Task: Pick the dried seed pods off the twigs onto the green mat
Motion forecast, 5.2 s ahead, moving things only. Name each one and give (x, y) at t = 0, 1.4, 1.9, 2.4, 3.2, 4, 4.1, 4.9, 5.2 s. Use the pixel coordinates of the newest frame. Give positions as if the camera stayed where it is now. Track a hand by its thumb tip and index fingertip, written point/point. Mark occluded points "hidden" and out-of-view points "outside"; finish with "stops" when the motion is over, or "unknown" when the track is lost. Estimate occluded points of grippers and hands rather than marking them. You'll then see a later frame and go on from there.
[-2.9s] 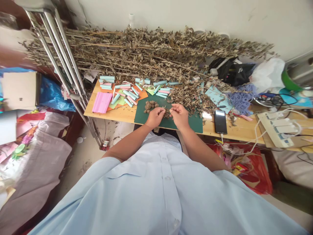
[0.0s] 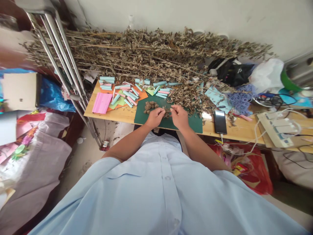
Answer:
left hand: (165, 112)/(165, 115) (164, 111)/(166, 107) (165, 112)/(166, 114) (164, 111)/(165, 113) (165, 112)/(165, 114) stops
right hand: (171, 110)/(171, 107) (168, 112)/(170, 106) (167, 113)/(169, 106) (170, 111)/(171, 106) (169, 111)/(169, 106) (164, 130)/(163, 129) (164, 128)/(164, 127) (168, 112)/(169, 106) (168, 113)/(170, 106)

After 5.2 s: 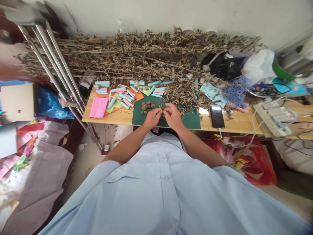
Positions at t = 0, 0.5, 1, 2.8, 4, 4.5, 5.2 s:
left hand: (162, 111)/(163, 115) (162, 112)/(163, 115) (161, 110)/(162, 113) (158, 114)/(161, 106) (159, 109)/(161, 109) (163, 112)/(163, 115) (162, 111)/(163, 114)
right hand: (164, 112)/(165, 105) (165, 112)/(165, 106) (165, 116)/(165, 112) (165, 114)/(164, 112) (166, 110)/(168, 107) stops

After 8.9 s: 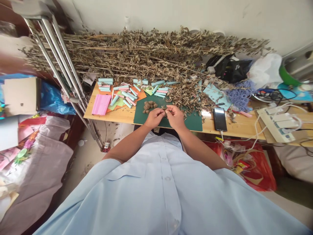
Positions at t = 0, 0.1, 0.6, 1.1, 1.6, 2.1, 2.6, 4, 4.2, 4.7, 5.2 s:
right hand: (167, 111)/(166, 107) (167, 111)/(166, 106) (166, 111)/(167, 105) (167, 110)/(169, 105) (170, 108)/(173, 104) (166, 109)/(168, 105) (169, 109)/(171, 106) (180, 117)/(179, 114) (179, 116)/(177, 112) (180, 115)/(178, 110) (179, 114)/(175, 108)

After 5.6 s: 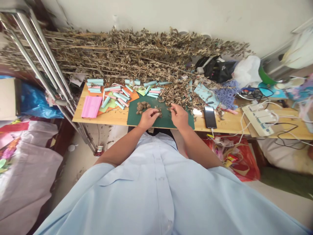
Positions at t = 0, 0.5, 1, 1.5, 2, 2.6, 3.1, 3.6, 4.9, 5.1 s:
small dried sprig: (169, 108) (159, 112) (158, 113) (159, 113) (160, 113) (162, 119) hidden hidden hidden hidden
right hand: (173, 110)/(171, 104) (162, 114)/(161, 106) (161, 113)/(160, 106) (161, 114)/(161, 106) (163, 113)/(161, 107) (162, 121)/(161, 118) (160, 129)/(158, 129) (174, 119)/(172, 117) (163, 112)/(162, 110) (172, 111)/(170, 109)

